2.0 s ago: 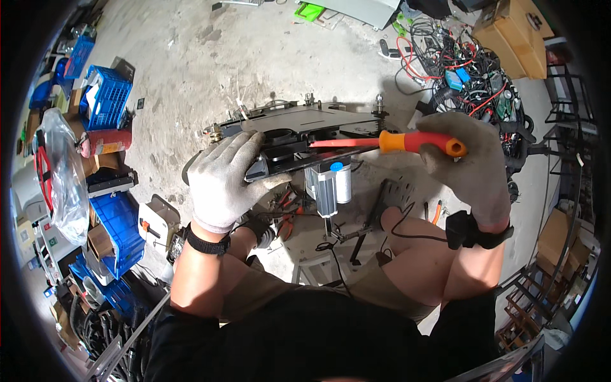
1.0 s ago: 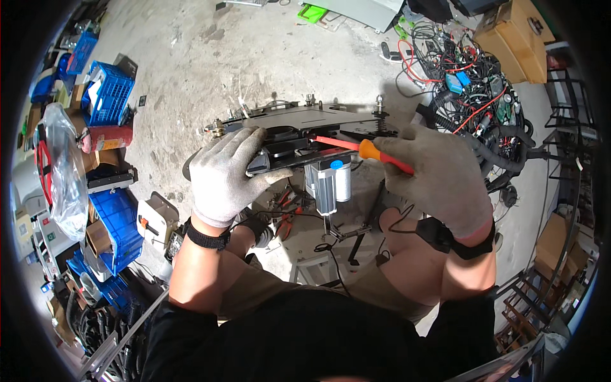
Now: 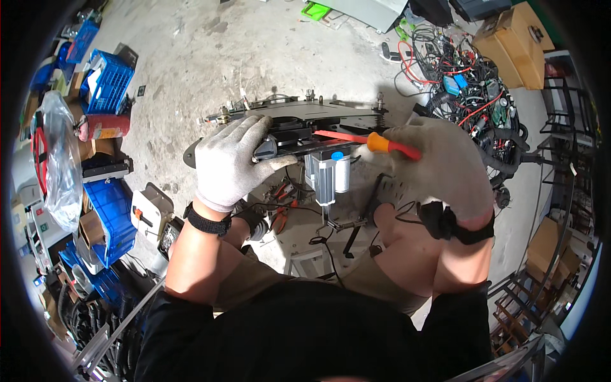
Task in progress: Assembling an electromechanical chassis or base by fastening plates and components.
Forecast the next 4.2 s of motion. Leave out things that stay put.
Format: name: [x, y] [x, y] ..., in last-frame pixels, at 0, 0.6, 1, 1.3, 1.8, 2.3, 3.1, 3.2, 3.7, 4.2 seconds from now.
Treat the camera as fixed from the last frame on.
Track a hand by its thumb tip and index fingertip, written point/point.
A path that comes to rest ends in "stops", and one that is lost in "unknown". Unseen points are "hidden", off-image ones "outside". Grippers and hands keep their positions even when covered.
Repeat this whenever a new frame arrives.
red and yellow screwdriver: [372, 142] [389, 137] [384, 141] [380, 135] [380, 137] [377, 137] [381, 136] [379, 135] [366, 134] [357, 144]
left hand: [292, 161]/[268, 120] [288, 158]/[265, 116] [288, 161]/[264, 120] [289, 163]/[264, 124] [284, 165]/[260, 124] [280, 166]/[255, 122] [277, 166]/[255, 123] [277, 165]/[254, 123] [273, 166]/[250, 125] [273, 161]/[253, 118]
right hand: [394, 160]/[396, 141] [397, 154]/[394, 133] [398, 159]/[397, 138] [395, 147]/[390, 130] [391, 145]/[388, 131] [386, 148]/[381, 137] [391, 144]/[386, 131] [388, 143]/[384, 129] [375, 141]/[370, 129] [370, 141]/[368, 135]

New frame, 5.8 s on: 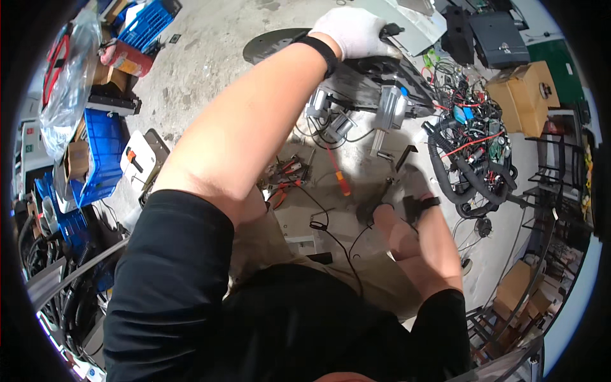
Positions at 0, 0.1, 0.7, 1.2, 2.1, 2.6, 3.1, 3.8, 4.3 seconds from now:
black metal chassis with motors: [355, 80] [323, 77] [331, 95] [319, 90] [331, 79] [336, 75] [327, 82] [315, 99] [318, 105]
left hand: [389, 54]/[368, 29] [367, 48]/[345, 27] [331, 87]/[318, 54] [335, 84]/[322, 53] [334, 71]/[312, 38] [338, 59]/[324, 29] [302, 64]/[277, 57] [325, 75]/[316, 50] [334, 72]/[337, 39]
right hand: [399, 171]/[399, 165] [400, 140]/[394, 145] [367, 138]/[374, 125] [389, 107]/[402, 100] [381, 80]/[392, 86] [384, 75]/[393, 83] [378, 84]/[387, 91] [377, 99]/[381, 104] [340, 166]/[341, 160]

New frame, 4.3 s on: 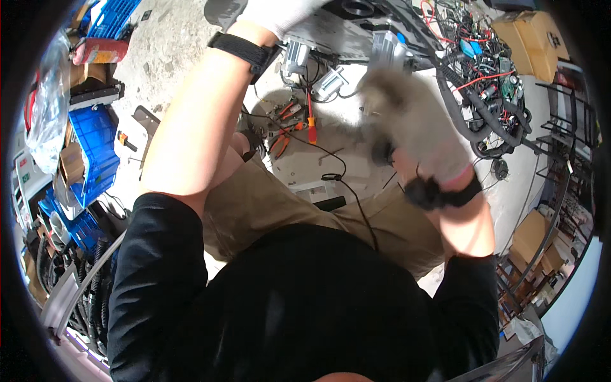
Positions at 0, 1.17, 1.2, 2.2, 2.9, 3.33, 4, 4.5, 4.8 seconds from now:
black metal chassis with motors: [334, 29] [344, 22] [346, 24] [344, 33] [315, 58] [316, 56] [315, 53] stops
left hand: outside [312, 26]/outside [311, 28]/[298, 1] [321, 33]/[301, 8] [279, 94]/[255, 70] [265, 91]/[259, 69] [270, 89]/[263, 65] [277, 90]/[265, 65] [282, 90]/[268, 63]
right hand: [364, 94]/[365, 88] [323, 176]/[323, 176] [321, 177]/[320, 177] [499, 106]/[499, 103] [402, 68]/[400, 68] [384, 66]/[383, 66] [379, 62]/[384, 70] [383, 72]/[385, 73] [384, 61]/[380, 56]

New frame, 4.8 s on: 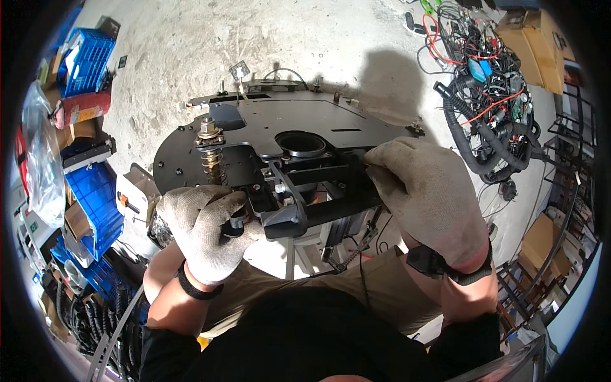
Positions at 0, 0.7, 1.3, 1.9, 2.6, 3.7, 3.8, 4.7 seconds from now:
black metal chassis with motors: [296, 159] [297, 155] [296, 155] [299, 154] [300, 154] [282, 153] [282, 150] [285, 137]
metal hex key: hidden hidden [374, 150] [384, 154] [376, 185] hidden hidden hidden
left hand: [262, 223]/[239, 198] [272, 223]/[241, 192] [274, 213]/[241, 191] [261, 218]/[234, 193] [258, 215]/[234, 194] [294, 173]/[260, 155] [293, 172]/[256, 151] [287, 161]/[260, 138]
right hand: [379, 176]/[375, 165] [367, 184]/[372, 184] [398, 166]/[400, 161] [412, 169]/[414, 166] [397, 218]/[411, 214] [391, 135]/[387, 125] [381, 137]/[375, 126] [363, 134]/[365, 126]

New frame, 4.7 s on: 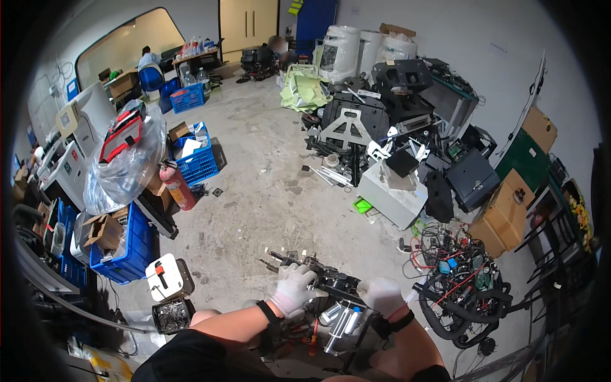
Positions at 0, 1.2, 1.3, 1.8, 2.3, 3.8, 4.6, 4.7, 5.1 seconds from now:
black metal chassis with motors: [325, 283] [333, 278] stops
left hand: [321, 294]/[313, 279] [339, 285]/[330, 269] [339, 284]/[331, 268] [347, 281]/[338, 267] [351, 279]/[341, 264] [346, 283]/[336, 268] [349, 284]/[339, 269] stops
right hand: [360, 291]/[361, 289] [374, 284]/[369, 285] [373, 283]/[369, 282] [377, 283]/[371, 283] [382, 283]/[377, 280] [374, 282]/[378, 281] [376, 283]/[380, 282] [381, 282]/[384, 279] [378, 284]/[382, 284]

